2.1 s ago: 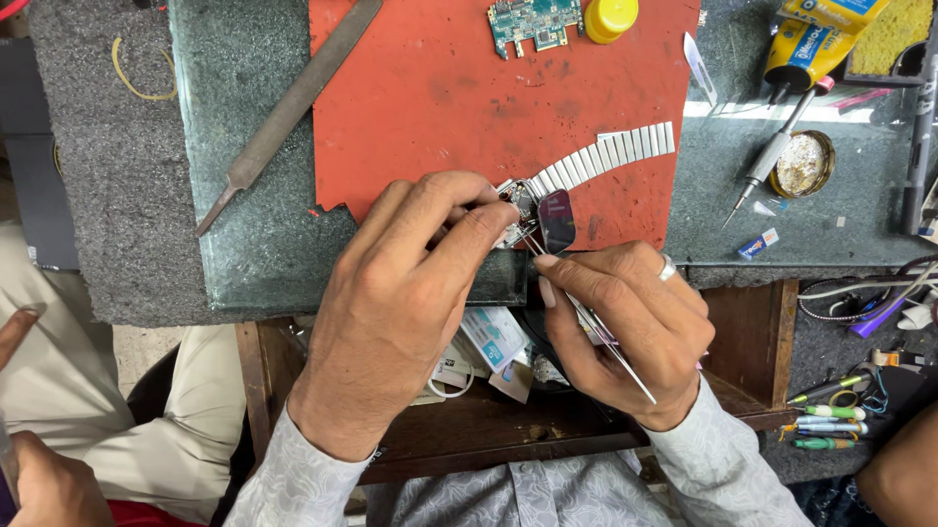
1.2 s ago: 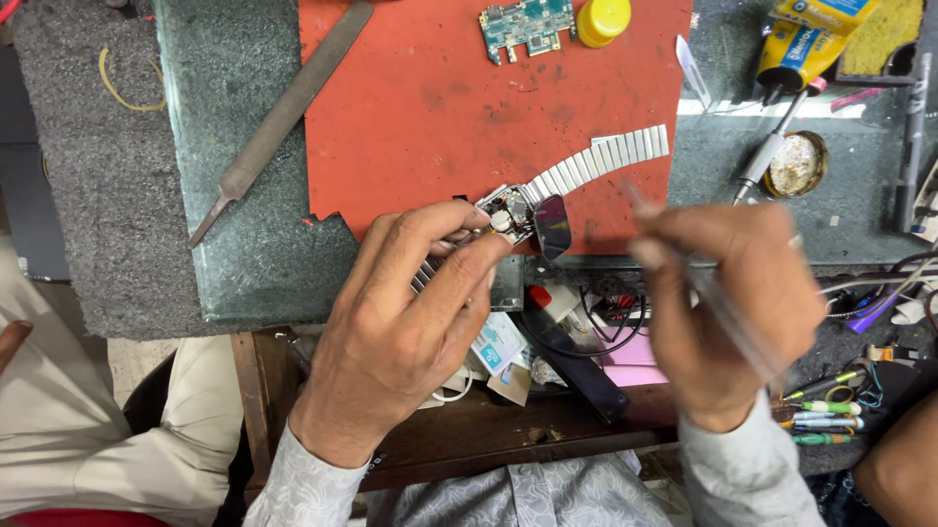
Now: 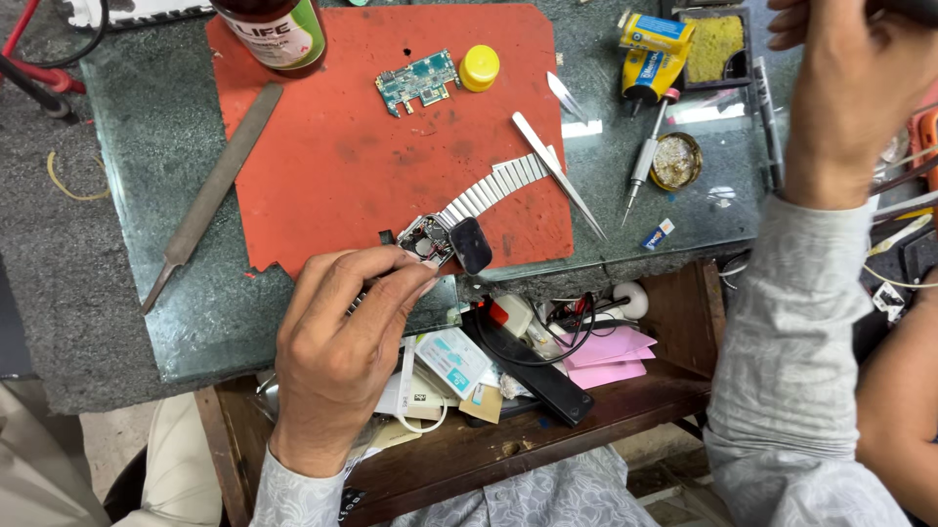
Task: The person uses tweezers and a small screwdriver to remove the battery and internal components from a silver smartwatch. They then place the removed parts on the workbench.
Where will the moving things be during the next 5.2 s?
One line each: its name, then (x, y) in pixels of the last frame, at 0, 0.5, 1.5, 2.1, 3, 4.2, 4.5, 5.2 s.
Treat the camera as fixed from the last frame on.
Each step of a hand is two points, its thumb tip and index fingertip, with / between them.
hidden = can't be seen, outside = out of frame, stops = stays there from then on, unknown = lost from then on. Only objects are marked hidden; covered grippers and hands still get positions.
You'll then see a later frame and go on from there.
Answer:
silver smartwatch with metal band: (425, 243) (428, 240) (424, 242) (411, 238) stops
black soldering iron: (909, 9) (879, 104) (751, 215) (572, 260) (553, 261) (561, 278) (559, 279) (558, 270)
right hand: outside/(795, 14) (859, 76)/(824, 74) (704, 189)/(696, 182) (508, 238)/(535, 227) (478, 235)/(509, 225) (476, 242)/(494, 229) (482, 247)/(507, 235) (474, 238)/(500, 225)

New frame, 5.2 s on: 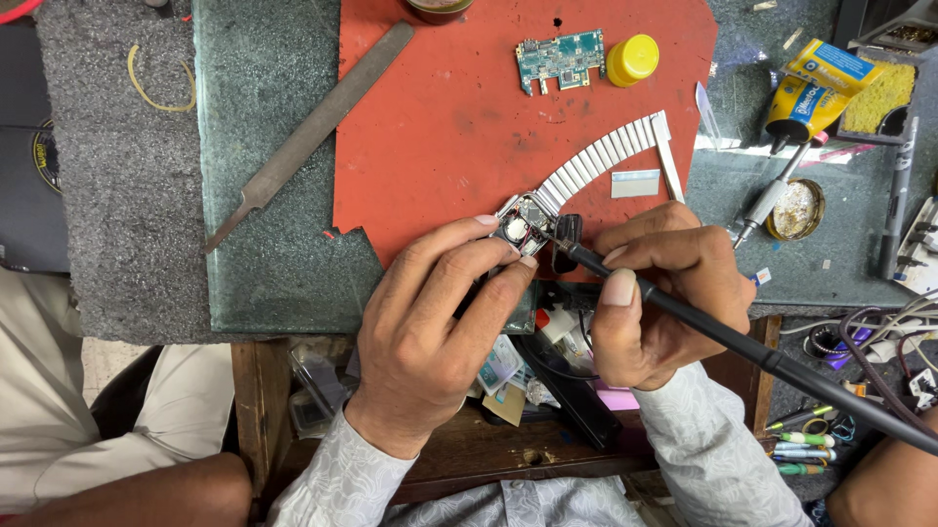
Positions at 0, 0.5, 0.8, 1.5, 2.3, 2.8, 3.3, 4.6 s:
black soldering iron: (709, 326) (719, 260) (738, 181) (704, 131) (700, 122) (704, 127) (704, 125) (846, 157)
left hand: (521, 275)/(527, 260) (517, 272)/(522, 255) (518, 275)/(518, 258) (516, 276)/(518, 257) (519, 277)/(527, 258) (526, 277)/(531, 260) (527, 277)/(532, 261) (465, 240)/(453, 221)
right hand: (615, 261)/(636, 247) (642, 222)/(654, 211) (702, 155)/(686, 187) (644, 123)/(641, 180) (633, 117)/(641, 183) (640, 117)/(646, 188) (635, 121)/(643, 188) (804, 131)/(753, 159)

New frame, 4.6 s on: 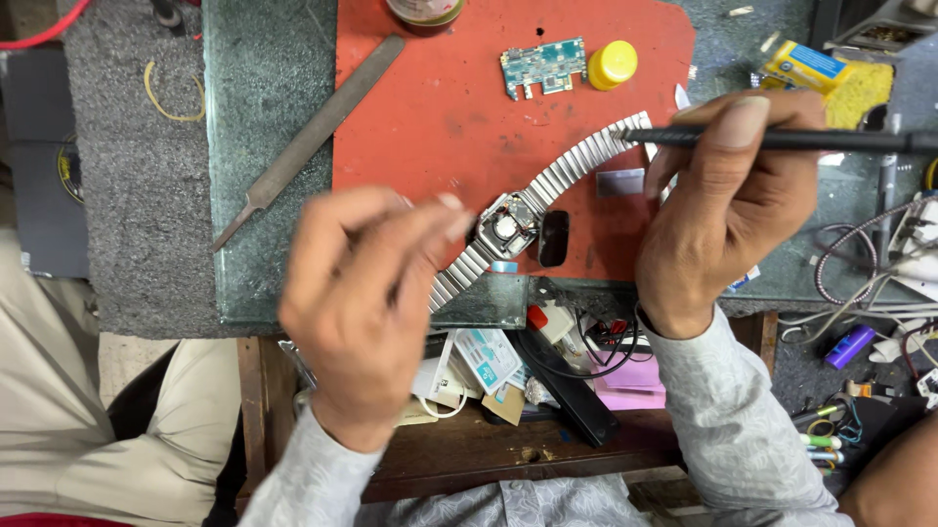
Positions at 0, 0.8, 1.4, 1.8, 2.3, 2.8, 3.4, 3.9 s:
silver smartwatch with metal band: (509, 225) (509, 225) (517, 219) (518, 223) (535, 242) (545, 258) stops
black soldering iron: (784, 139) outside hidden hidden hidden hidden hidden hidden
black smartwatch display panel: (553, 239) (553, 239) (553, 239) (563, 235) (586, 250) (586, 263) (594, 256) (591, 263)
left hand: (452, 227)/(439, 208) (491, 272)/(484, 212) (532, 275)/(515, 187) (542, 282)/(540, 189) (565, 298)/(551, 205) (567, 300)/(573, 227) stops
right hand: (743, 117)/(708, 148) outside (677, 250)/(702, 208) (567, 283)/(601, 219) (606, 273)/(600, 251) (600, 289)/(594, 246) (592, 272)/(597, 246) (592, 274)/(591, 244)

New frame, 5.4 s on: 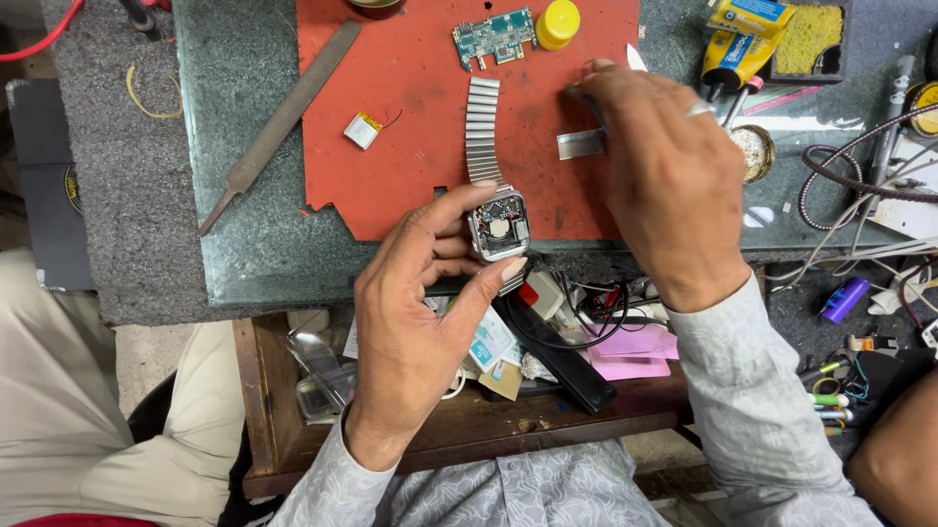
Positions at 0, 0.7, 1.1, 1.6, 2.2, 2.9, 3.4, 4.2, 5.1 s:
silver smartwatch with metal band: (498, 225) (525, 253) (535, 277) (537, 286) (528, 295) (517, 340) (515, 342) (525, 342) (533, 327)
black smartwatch display panel: (583, 97) (572, 118) stops
left hand: (516, 266)/(487, 190) (460, 267)/(450, 208) (484, 290)/(454, 220) (483, 291)/(457, 227) (480, 311)/(485, 238) (481, 374)/(496, 337) (495, 377)/(496, 349) (514, 388)/(509, 376) (512, 380)/(506, 365)
right hand: (618, 112)/(598, 76) (559, 296)/(552, 218) (574, 315)/(569, 237) (576, 326)/(575, 243) (574, 324)/(569, 283) (528, 376)/(536, 345) (513, 384)/(533, 340) (521, 368)/(549, 348) (575, 333)/(573, 305)

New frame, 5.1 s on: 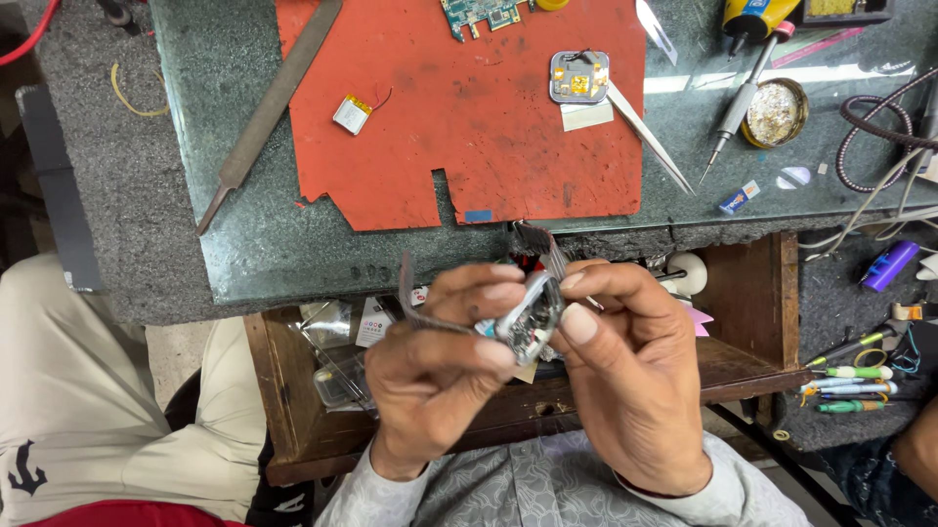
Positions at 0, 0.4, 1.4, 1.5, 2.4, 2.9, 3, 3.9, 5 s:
silver smartwatch with metal band: (531, 319) (559, 358) (529, 313) (519, 317) (522, 225) stops
steel tweezers: (645, 133) (645, 133) (645, 133) (645, 133) (686, 158) (679, 187) (679, 189) (668, 204) (658, 211)
left hand: (509, 376)/(498, 363) (463, 457)/(490, 433) (543, 328)/(521, 274) (530, 319)/(527, 250) (536, 219)/(537, 165) (534, 227)/(537, 169) (536, 231)/(537, 169) (539, 231)/(543, 175) (537, 235)/(550, 162)
right hand: (578, 324)/(576, 293) (606, 345)/(608, 323) (565, 304)/(561, 279) (555, 309)/(549, 285) (689, 155)/(705, 135) (632, 197)/(656, 173) (631, 201)/(654, 177) (609, 207)/(630, 191) (622, 210)/(625, 192)

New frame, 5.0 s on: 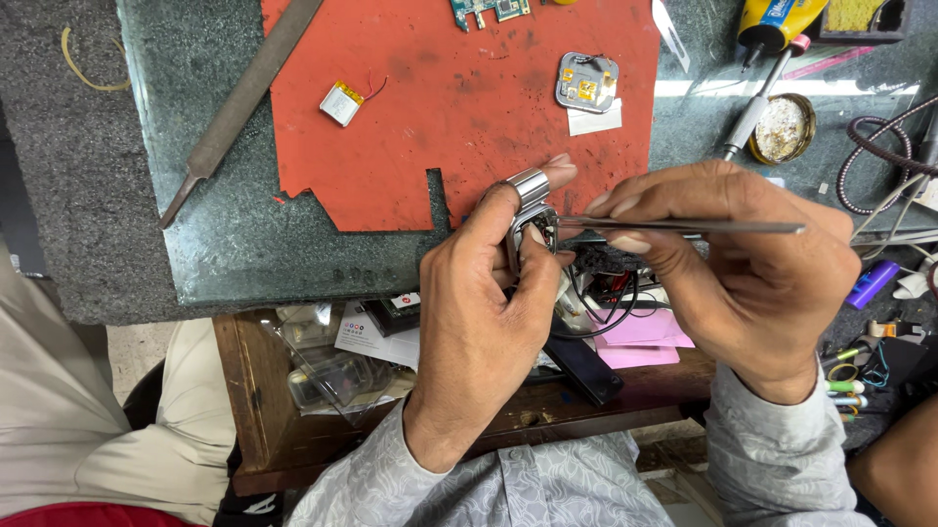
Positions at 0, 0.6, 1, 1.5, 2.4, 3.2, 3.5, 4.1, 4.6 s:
steel tweezers: (682, 225) (679, 254) (678, 275) (686, 262) (657, 325) (659, 335) (657, 337) (641, 351) (686, 324)
left hand: (543, 241)/(561, 163) (545, 236)/(564, 163) (546, 235)/(570, 163) (549, 244)/(576, 164) (551, 237)/(572, 170) (560, 249)/(579, 179) (561, 247)/(580, 177) (556, 249)/(577, 180) (549, 242)/(570, 169)
right hand: (640, 221)/(646, 202) (639, 229)/(648, 221) (632, 251)/(643, 236) (639, 251)/(652, 232) (609, 269)/(617, 259) (615, 287)/(630, 273) (617, 291)/(627, 277) (603, 302)/(622, 297) (620, 277)/(654, 279)

